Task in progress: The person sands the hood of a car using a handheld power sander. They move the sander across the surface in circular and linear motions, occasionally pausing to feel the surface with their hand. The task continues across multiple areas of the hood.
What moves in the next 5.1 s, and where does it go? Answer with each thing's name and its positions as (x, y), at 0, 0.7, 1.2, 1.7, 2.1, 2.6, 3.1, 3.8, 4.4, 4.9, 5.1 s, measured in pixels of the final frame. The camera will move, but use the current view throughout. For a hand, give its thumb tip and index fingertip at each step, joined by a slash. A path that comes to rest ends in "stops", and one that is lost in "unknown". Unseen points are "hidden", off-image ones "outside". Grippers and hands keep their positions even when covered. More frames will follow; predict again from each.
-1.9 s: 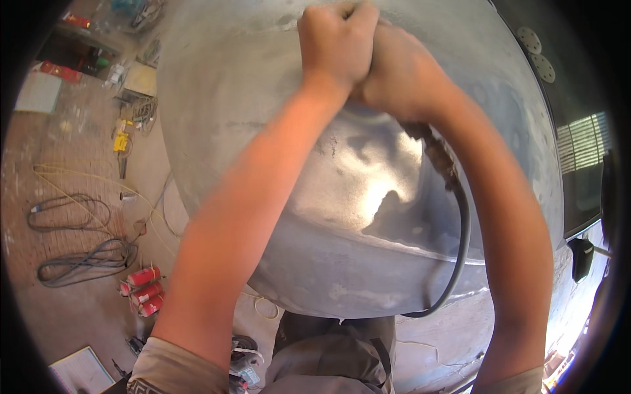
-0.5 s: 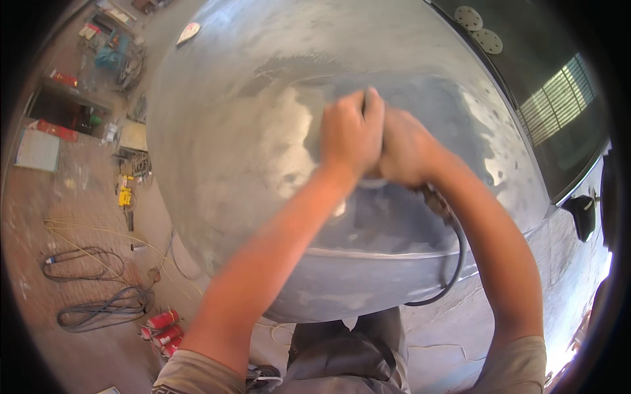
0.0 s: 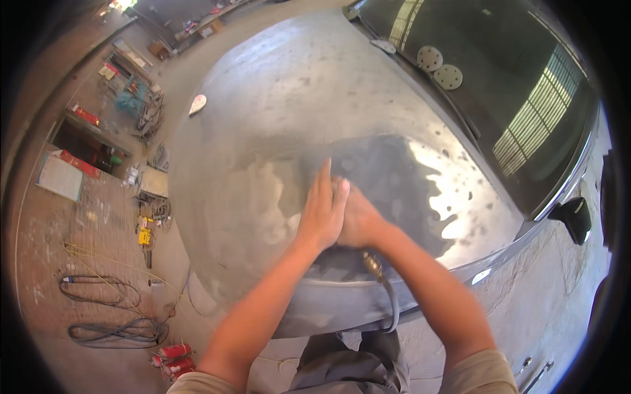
blue pneumatic orbital sander: (345, 227) (392, 189) (368, 218) (334, 235) (357, 221) (393, 185) (328, 167) (375, 251) (354, 177) (359, 151) (373, 192)
dark grey air hose: (394, 305) (410, 301) (391, 286) (370, 300) (385, 302) (349, 267) (355, 296) (256, 302) (263, 288) (267, 304) (271, 311)
left hand: (343, 181)/(325, 161) (386, 159)/(382, 155) (360, 184)/(359, 191) (328, 203)/(330, 210) (352, 185)/(350, 195) (403, 165)/(382, 158) (330, 154)/(309, 141) (387, 246)/(374, 229) (362, 173)/(349, 159) (363, 149)/(348, 138) (375, 188)/(360, 173)
right hand: (322, 224)/(316, 194) (386, 228)/(410, 198) (377, 268)/(392, 260) (351, 284)/(366, 275) (369, 286)/(380, 281) (337, 262)/(348, 263) (399, 349)/(403, 347) (319, 358)/(328, 350) (311, 326)/(320, 323) (318, 346)/(318, 343) (325, 346)/(321, 344)

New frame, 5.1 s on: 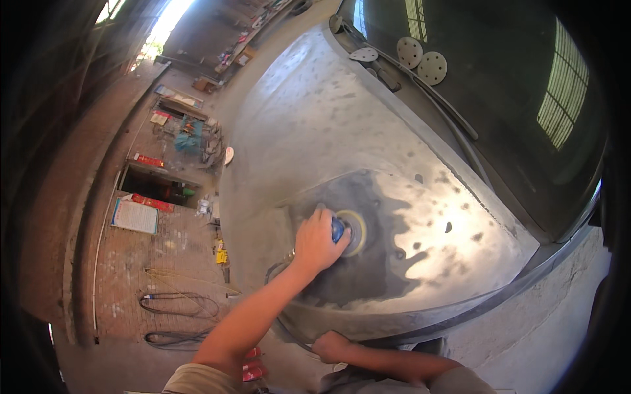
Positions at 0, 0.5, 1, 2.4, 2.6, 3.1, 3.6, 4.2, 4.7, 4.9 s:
blue pneumatic orbital sander: (342, 231) (305, 241) (308, 244) (304, 229) (302, 271) (300, 251) (292, 204) (297, 190) (293, 169) (289, 176)
dark grey air hose: (282, 323) (278, 329) (330, 323) (334, 333) (313, 338) (323, 330) (343, 313) (357, 294) (363, 278) (354, 277)
left hand: (344, 227)/(328, 216) (308, 236)/(291, 233) (310, 218)/(303, 205) (281, 285)/(270, 270) (281, 284)/(270, 269) unknown
right hand: (323, 356)/(323, 353) (314, 349)/(318, 341) (302, 255)/(306, 223) (300, 229)/(302, 218) (296, 263)/(299, 252) (294, 247)/(296, 233) (285, 204)/(287, 192) (284, 182)/(287, 169) (285, 170)/(289, 156) (280, 176)/(285, 163)

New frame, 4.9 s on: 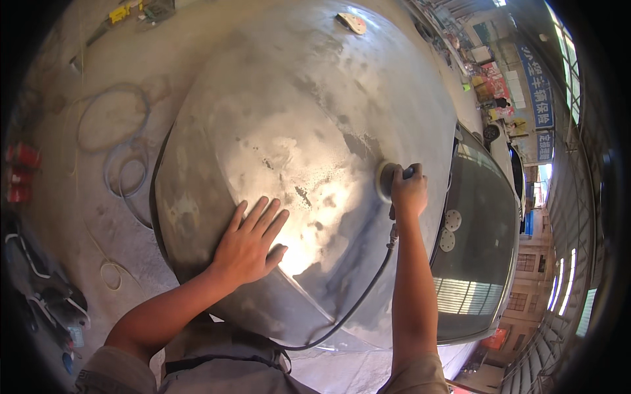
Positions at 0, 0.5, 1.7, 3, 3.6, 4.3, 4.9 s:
blue pneumatic orbital sander: (396, 179) (398, 178) (385, 209) (390, 204) (402, 175) (392, 172) (389, 165)
dark grey air hose: (359, 303) (359, 300) (352, 323) (361, 324) (361, 302) (357, 299) (353, 295)
right hand: (396, 169)/(407, 171) (399, 169)/(410, 171) (387, 199)/(399, 199) (388, 192)/(400, 191) (399, 164)/(411, 165) (395, 159)/(407, 160) (393, 156)/(403, 158)

